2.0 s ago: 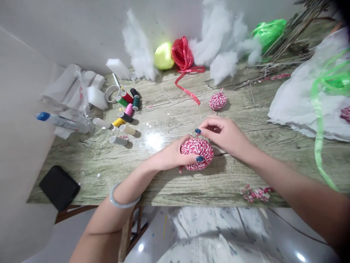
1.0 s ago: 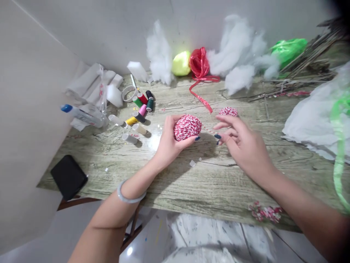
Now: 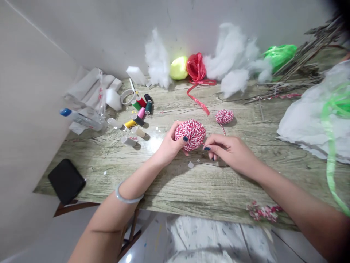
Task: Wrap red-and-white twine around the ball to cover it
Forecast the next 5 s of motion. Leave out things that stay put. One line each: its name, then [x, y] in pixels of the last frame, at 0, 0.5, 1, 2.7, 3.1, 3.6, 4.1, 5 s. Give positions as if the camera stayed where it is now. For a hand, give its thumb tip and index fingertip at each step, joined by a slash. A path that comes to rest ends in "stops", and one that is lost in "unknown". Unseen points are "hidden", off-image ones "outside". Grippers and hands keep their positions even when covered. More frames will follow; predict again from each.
left hand: [190, 137]/[189, 126] [185, 124]/[200, 139] [185, 126]/[199, 140] unknown
right hand: [207, 148]/[207, 153] [205, 148]/[208, 154] [205, 153]/[209, 160] [202, 150]/[208, 156] [205, 147]/[208, 155] [203, 146]/[208, 153] [203, 149]/[203, 156] [210, 146]/[207, 145]

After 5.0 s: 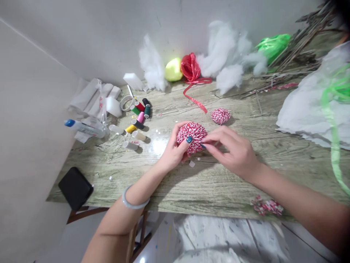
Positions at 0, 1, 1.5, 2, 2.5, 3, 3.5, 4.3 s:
large red-and-white twine ball: [191, 137] [191, 138] [184, 132] [205, 156] [201, 147] [196, 142] [192, 136] [201, 147]
left hand: [193, 137]/[189, 126] [194, 142]/[190, 128] [188, 137]/[180, 122] [204, 173]/[200, 143] [204, 160]/[198, 139] [202, 152]/[193, 135] [193, 136]/[187, 136] [204, 160]/[205, 136]
right hand: [208, 144]/[204, 143] [205, 145]/[206, 142] [200, 151]/[197, 152] [204, 147]/[211, 157] [211, 133]/[211, 138] [208, 146]/[206, 148] [207, 151]/[202, 155] [212, 135]/[210, 138]

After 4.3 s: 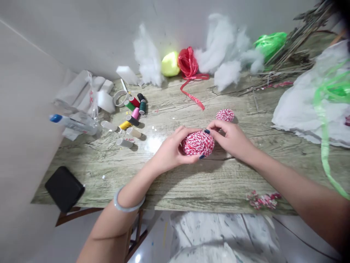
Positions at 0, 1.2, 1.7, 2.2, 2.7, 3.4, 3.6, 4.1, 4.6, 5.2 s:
large red-and-white twine ball: [199, 144] [189, 129] [202, 141] [200, 143] [202, 147] [194, 141] [193, 137] [187, 129] [200, 153] [194, 144]
left hand: [202, 157]/[203, 133] [186, 128]/[184, 125] [199, 147]/[202, 123] [208, 165]/[196, 131] [206, 164]/[202, 138] [202, 154]/[191, 135] [200, 150]/[186, 136] [182, 126]/[184, 127] [200, 167]/[199, 145] [201, 157]/[192, 136]
right hand: [209, 132]/[208, 134] [201, 147]/[199, 151] [208, 144]/[199, 142] [207, 143]/[201, 141] [210, 132]/[208, 134] [206, 144]/[202, 149] [206, 147]/[199, 151] [203, 146]/[200, 152] [207, 139]/[206, 143] [208, 136]/[207, 140]

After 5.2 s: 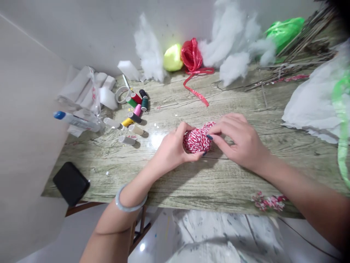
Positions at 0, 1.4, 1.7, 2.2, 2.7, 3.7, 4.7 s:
large red-and-white twine ball: [197, 142] [189, 137] [155, 120] [182, 127] [183, 125] [196, 138] [195, 132]
left hand: [204, 156]/[195, 134] [175, 138]/[189, 127] [133, 122]/[167, 112] [174, 124]/[176, 119] [187, 130]/[176, 122] [201, 151]/[195, 130] [198, 140]/[192, 124]
right hand: [212, 135]/[211, 139] [207, 145]/[203, 147] [226, 119]/[223, 120] [238, 117]/[234, 92] [202, 143]/[200, 148] [213, 140]/[210, 140] [205, 153]/[202, 155]

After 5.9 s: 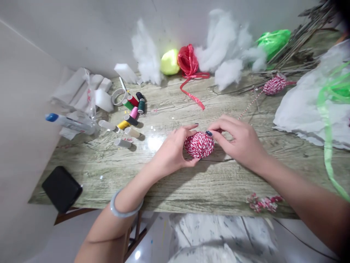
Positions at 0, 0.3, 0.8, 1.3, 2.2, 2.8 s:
large red-and-white twine ball: [199, 145] [197, 143] [192, 134] [191, 133] [178, 127] [173, 125]
left hand: [199, 161]/[198, 137] [197, 158]/[195, 135] [197, 145]/[185, 130] [192, 135]/[189, 119] [180, 129]/[181, 120] [164, 119]/[186, 124]
right hand: [213, 131]/[209, 136] [210, 136]/[208, 138] [205, 147]/[203, 148] [202, 150]/[197, 152] [197, 147]/[194, 149] [199, 151]/[194, 152]

